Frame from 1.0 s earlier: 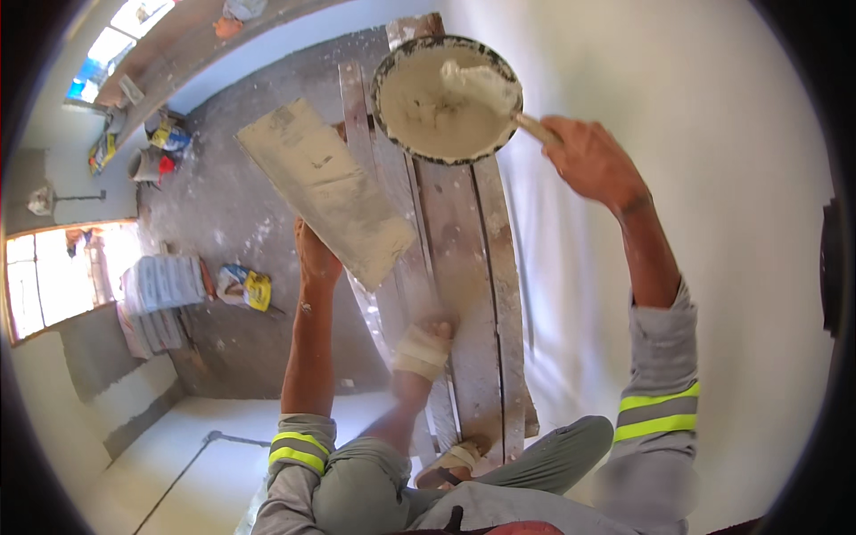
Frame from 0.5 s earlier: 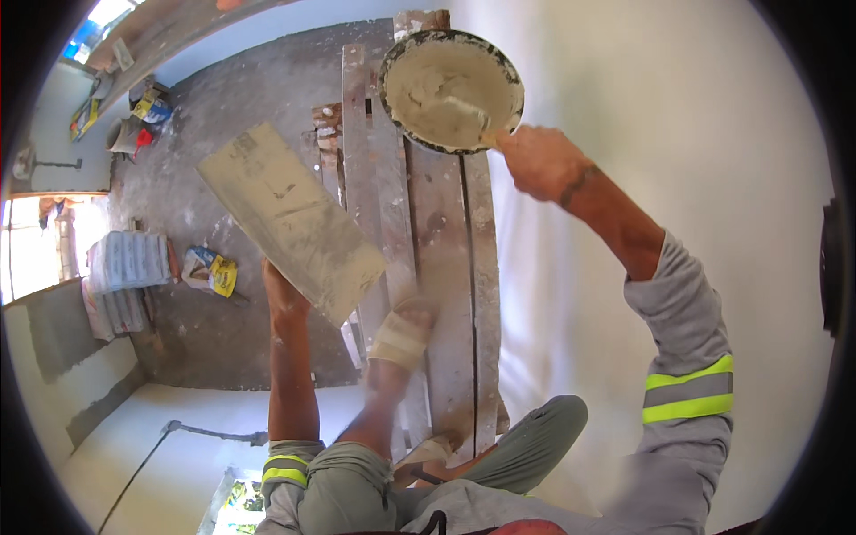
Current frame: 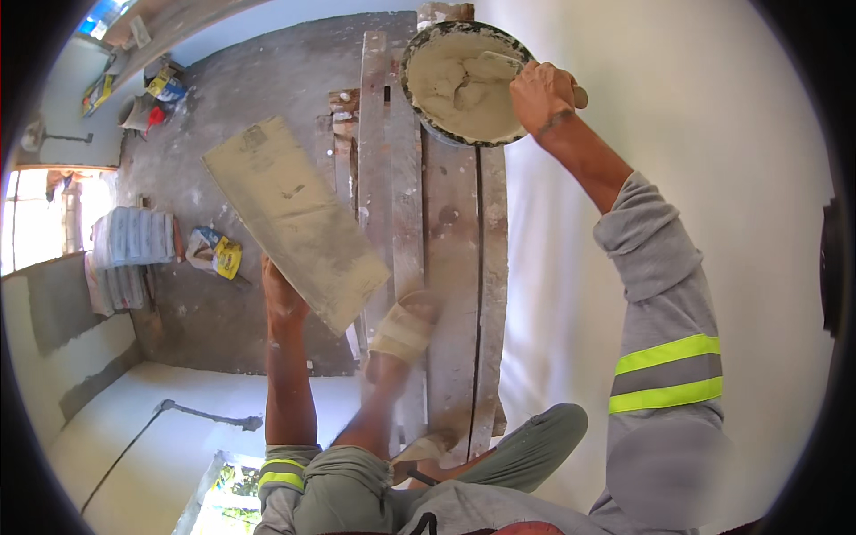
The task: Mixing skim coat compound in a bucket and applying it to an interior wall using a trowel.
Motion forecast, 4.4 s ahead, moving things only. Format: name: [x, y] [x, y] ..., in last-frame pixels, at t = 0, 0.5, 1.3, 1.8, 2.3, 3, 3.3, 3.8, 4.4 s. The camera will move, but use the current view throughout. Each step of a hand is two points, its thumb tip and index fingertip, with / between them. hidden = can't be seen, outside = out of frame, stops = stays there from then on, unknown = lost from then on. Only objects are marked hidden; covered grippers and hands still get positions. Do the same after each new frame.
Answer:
rectangular plastering trowel with orange handle: [294, 223] [311, 214] [338, 201] [313, 191] [370, 141] [322, 168] [326, 172] [411, 101] [457, 54]
pointed trowel with wooden handle: [522, 70] [515, 103] [488, 110] [510, 112] [537, 108] [472, 120] [484, 126] [567, 100] [610, 68]
right hand: [534, 87]/[536, 86] [550, 109]/[556, 102] [513, 124]/[524, 132] [546, 144]/[542, 150] [574, 140]/[578, 137] [497, 140]/[511, 156] [514, 151]/[509, 163] [637, 163]/[621, 145] [657, 198]/[662, 150]

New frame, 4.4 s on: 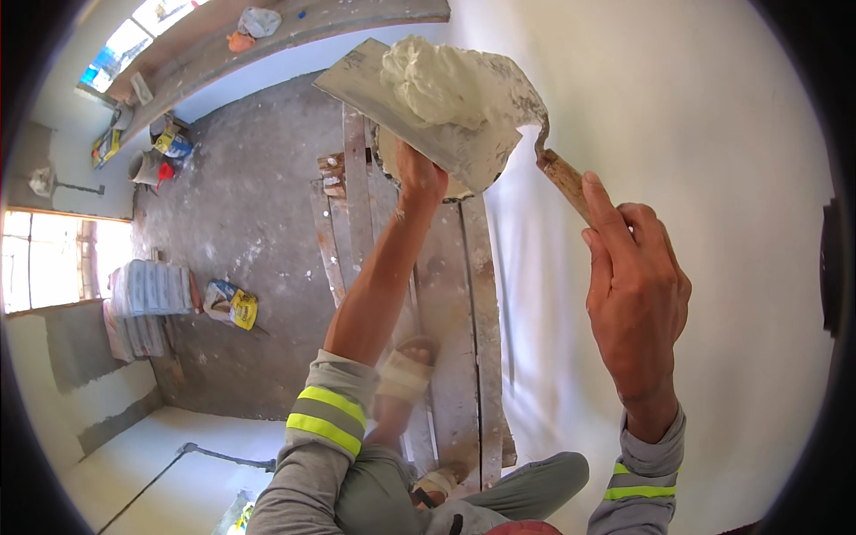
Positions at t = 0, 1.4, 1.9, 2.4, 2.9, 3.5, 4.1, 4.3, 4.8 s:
pointed trowel with wooden handle: [538, 118] [549, 99] [542, 97] [510, 108] [545, 97] [511, 114] [523, 131] [527, 128] [508, 141]
right hand: [602, 237]/[600, 189] [658, 218]/[633, 162] [637, 224]/[626, 172] [597, 212]/[578, 168] [603, 212]/[603, 173] [532, 216]/[532, 186] [537, 237]/[541, 209] [542, 236]/[546, 207] [517, 250]/[522, 222]

